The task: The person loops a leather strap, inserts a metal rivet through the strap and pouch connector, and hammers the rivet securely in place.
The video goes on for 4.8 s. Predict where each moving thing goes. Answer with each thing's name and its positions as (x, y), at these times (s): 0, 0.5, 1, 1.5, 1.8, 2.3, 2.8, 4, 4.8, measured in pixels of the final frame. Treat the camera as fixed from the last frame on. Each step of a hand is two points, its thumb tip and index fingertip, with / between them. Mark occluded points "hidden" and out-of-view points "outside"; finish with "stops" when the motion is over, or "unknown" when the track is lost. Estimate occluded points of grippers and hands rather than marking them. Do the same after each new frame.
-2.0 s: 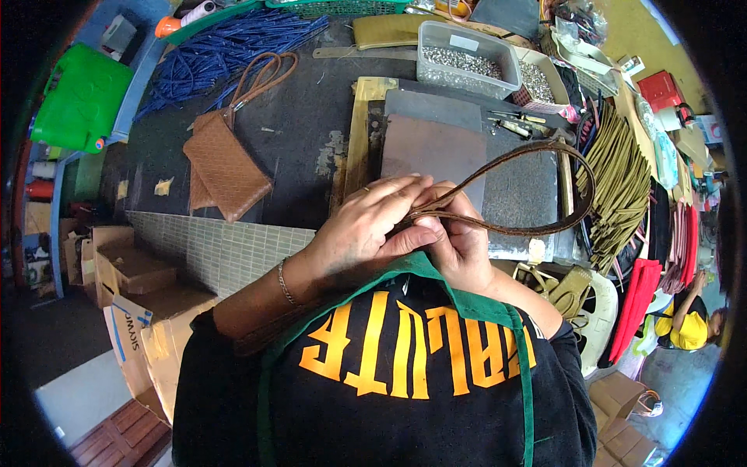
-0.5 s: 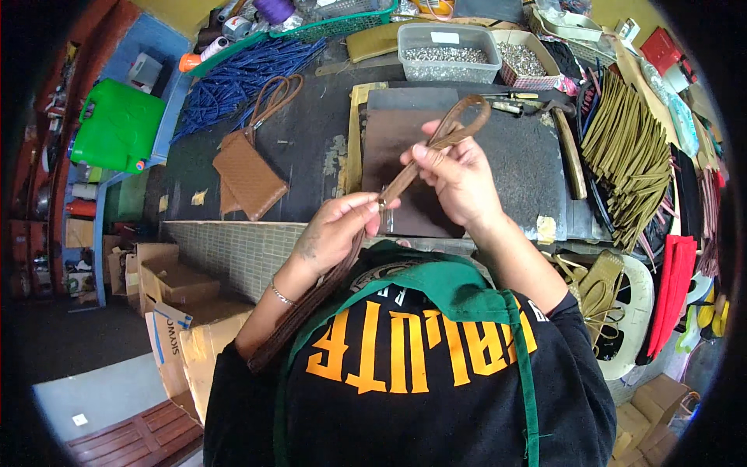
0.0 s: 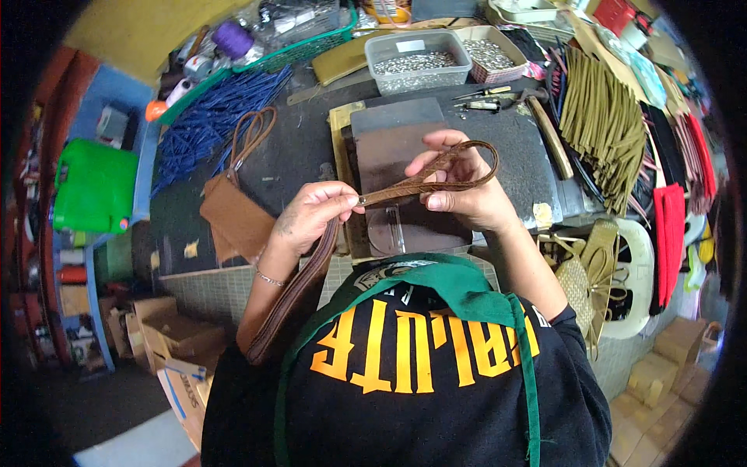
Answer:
brown woven leather pouch with wrist strap: (300, 284) (304, 259) (279, 271) (282, 276) (281, 289) (304, 282) stops
metal rivet setter punch: hidden hidden hidden hidden (493, 113) (417, 178) (383, 187) hidden hidden
left hand: (357, 198)/(362, 206) (378, 201)/(382, 184) (375, 207)/(374, 197) (379, 206)/(377, 199) (380, 201)/(376, 192) (385, 203)/(382, 194) (383, 206)/(382, 193) (372, 206)/(369, 199) (370, 204)/(368, 200)
right hand: (428, 184)/(430, 144) (455, 162)/(474, 144) (442, 173)/(463, 147) (488, 105)/(511, 117) (484, 105)/(498, 108) (409, 187)/(412, 162) (392, 194)/(374, 171) (405, 199)/(393, 189) (424, 196)/(411, 185)

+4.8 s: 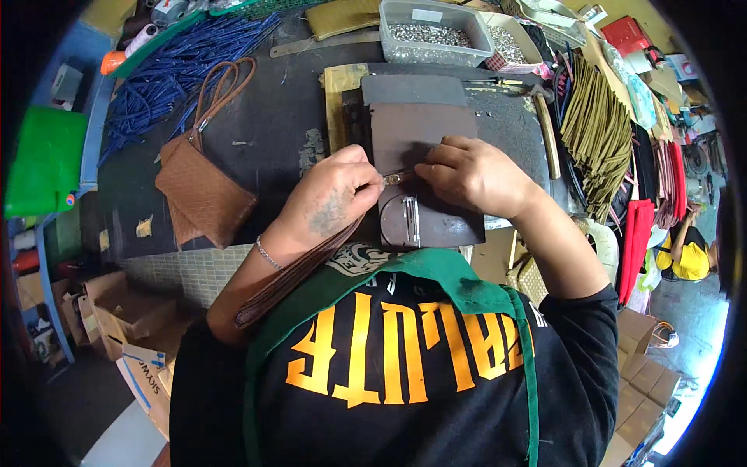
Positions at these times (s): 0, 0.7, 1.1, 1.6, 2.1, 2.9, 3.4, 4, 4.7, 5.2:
metal rivet setter punch: hidden hidden hidden hidden (478, 143) (397, 186) (398, 178) (387, 177) (404, 178) (403, 182)
hammer with wooden handle: (546, 132) (546, 132) (546, 132) (546, 132) (546, 132) (546, 132) (546, 132) (549, 121) (584, 170) (512, 189)
left hand: (379, 188)/(376, 183) (381, 189)/(391, 182) (380, 190)/(391, 178) (385, 189)/(390, 177) (387, 190)/(388, 179) (388, 195)/(385, 181) (396, 192)/(394, 181) (400, 194)/(390, 181) (401, 195)/(398, 181) (403, 191)/(406, 174)
right hand: (440, 186)/(429, 172) (441, 182)/(426, 168) (442, 192)/(421, 171) (436, 189)/(418, 171) (471, 151)/(462, 119) (384, 202)/(394, 178) (464, 138)/(483, 79) (547, 120)/(554, 117) (554, 241)/(580, 188) (512, 240)/(523, 187)

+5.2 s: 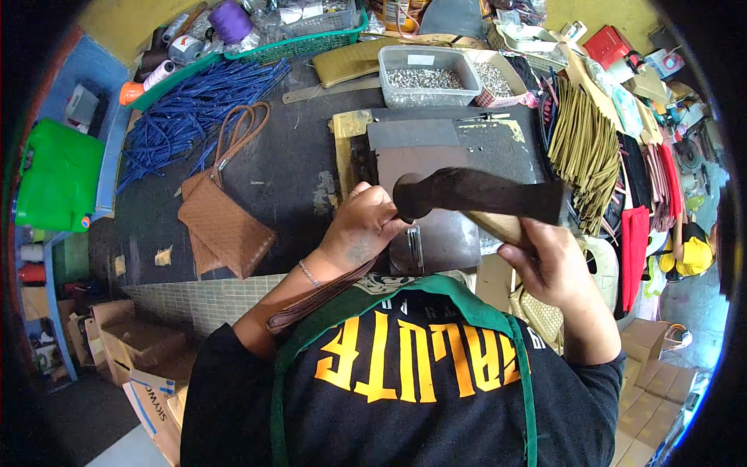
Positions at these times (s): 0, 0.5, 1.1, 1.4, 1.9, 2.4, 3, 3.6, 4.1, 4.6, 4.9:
brown woven leather pouch with wrist strap: (321, 295) (321, 293) (319, 296) (314, 302) (313, 296) (315, 300) (318, 298) (281, 248) (279, 247) (334, 144) (334, 144)
brown woven leather pouch with wrist strap: (226, 225) (226, 225) (226, 225) (226, 225) (226, 225) (226, 225) (226, 225) (226, 225) (226, 225) (247, 229) (246, 229)
metal rivet setter punch: (405, 216) (407, 213) (408, 215) (414, 184) (447, 164) hidden hidden hidden hidden hidden hidden
hammer with wooden handle: (496, 212) (474, 196) (524, 159) (525, 179) stops
left hand: (406, 224)/(407, 208) (409, 219)/(403, 212) (408, 226)/(399, 215) (391, 225)/(388, 206) (382, 228)/(374, 220) (372, 211)/(371, 209) (370, 208)/(373, 212) (292, 148)/(302, 154) (298, 145)/(302, 151) (224, 148)/(217, 150) (222, 160)/(216, 160)
right hand: (500, 256)/(506, 209) (501, 240)/(505, 194) (522, 179)/(530, 155) (407, 196)/(405, 170) (435, 168)/(431, 151) (406, 223)/(415, 212) (414, 214)/(405, 194) (434, 188)/(444, 184) (434, 187)/(444, 187) (436, 185)/(444, 182) (438, 185)/(447, 180)

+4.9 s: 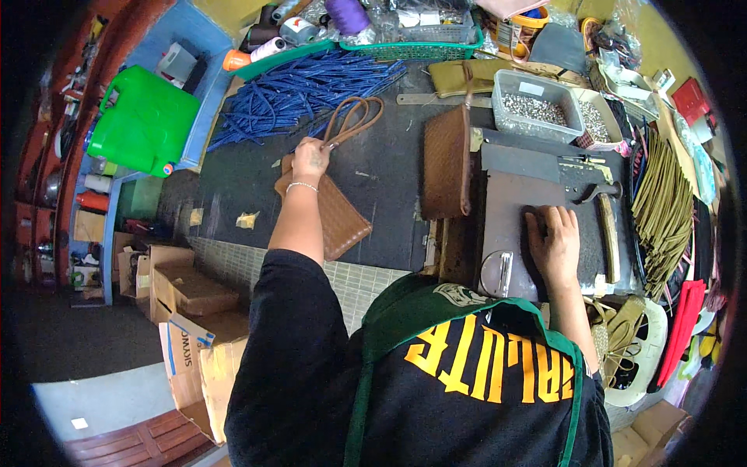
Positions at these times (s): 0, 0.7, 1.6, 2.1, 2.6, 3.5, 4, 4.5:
brown woven leather pouch with wrist strap: (334, 215) (452, 223) (447, 264) (437, 276) (439, 244) (402, 269) (471, 245) (474, 243)
metal rivet setter punch: hidden (543, 198) (563, 221) (572, 186) (567, 202) (584, 224) hidden hidden
left hand: (327, 144)/(320, 143) (460, 244)/(466, 186) (477, 216)/(475, 226) (457, 252)/(462, 247) (431, 244)/(422, 235) (467, 232)/(468, 220) (474, 250)/(469, 240) (473, 250)/(470, 241)
right hand: (533, 217)/(542, 215) (525, 181)/(521, 169) (549, 205)/(551, 191) (559, 175)/(555, 153) (551, 194)/(556, 174) (563, 215)/(575, 204) (563, 229)/(589, 211) (517, 253)/(507, 238)

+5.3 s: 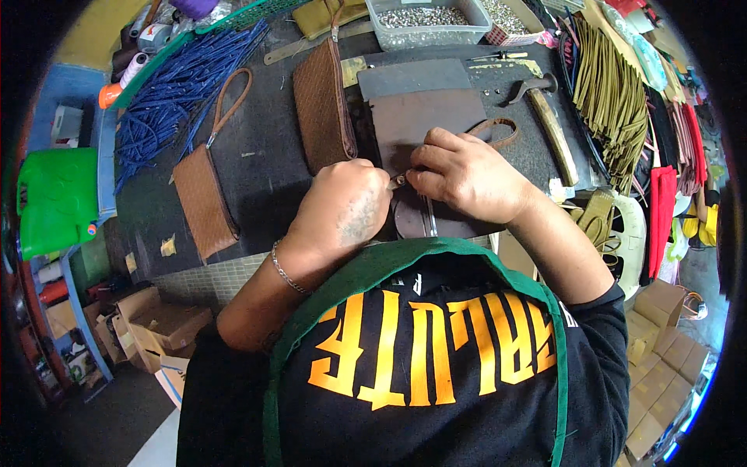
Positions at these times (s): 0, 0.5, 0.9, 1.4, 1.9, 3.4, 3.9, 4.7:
brown woven leather pouch with wrist strap: (394, 183) (399, 181) (405, 179) (404, 182) (404, 177) (311, 296) (304, 298) (295, 300)
metal rivet setter punch: hidden (449, 173) (454, 181) (460, 190) (478, 142) (401, 187) (405, 181) (404, 173)
hammer with wooden handle: (549, 128) (549, 128) (549, 128) (549, 128) (549, 128) (549, 128) (541, 108) (558, 156)
left hand: (386, 191)/(382, 187) (394, 188)/(394, 178) (397, 188)/(394, 177) (398, 189)/(395, 178) (399, 187)/(395, 176) (403, 192)/(398, 178) (414, 193)/(391, 185) (412, 189)/(398, 173)
right hand: (437, 194)/(422, 179) (447, 177)/(429, 153) (451, 182)/(433, 165) (450, 190)/(432, 174) (435, 161)/(461, 132) (419, 195)/(390, 161) (528, 124)/(545, 95) (544, 212)/(568, 140)

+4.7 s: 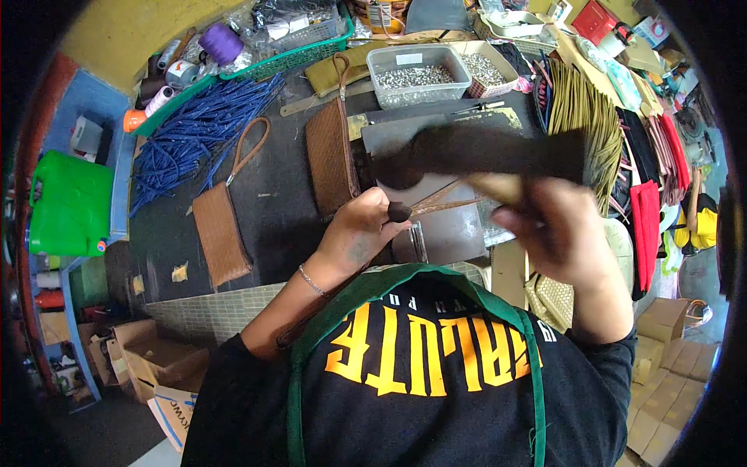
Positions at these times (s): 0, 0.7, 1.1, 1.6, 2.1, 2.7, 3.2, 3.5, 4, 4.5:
brown woven leather pouch with wrist strap: (303, 321) (303, 325) (304, 327) (305, 329) (330, 296) (323, 291) (324, 291) (324, 291) (331, 292) (310, 322)
metal rivet setter punch: (398, 212) (401, 215) (398, 218) (399, 220) (430, 167) (413, 203) (410, 204) (414, 207) (426, 201) (429, 209)
hammer with wooden handle: (502, 175) (473, 196) (542, 140) (529, 161) (520, 176) stops
left hand: (405, 226)/(394, 213) (409, 225)/(398, 214) (402, 232)/(386, 219) (399, 230)/(387, 218) (383, 242)/(380, 235) (368, 221)/(372, 236) (372, 220)/(375, 233) (370, 217)/(375, 230) (388, 218)/(385, 223) (391, 227)/(382, 225)
right hand: (501, 221)/(510, 163) (486, 229)/(489, 185) (524, 181)/(531, 143) (468, 177)/(469, 141) (428, 160)/(422, 141) (402, 225)/(394, 208) (402, 226)/(399, 208) (404, 222)/(399, 201) (420, 218)/(412, 201) (414, 222)/(418, 208)

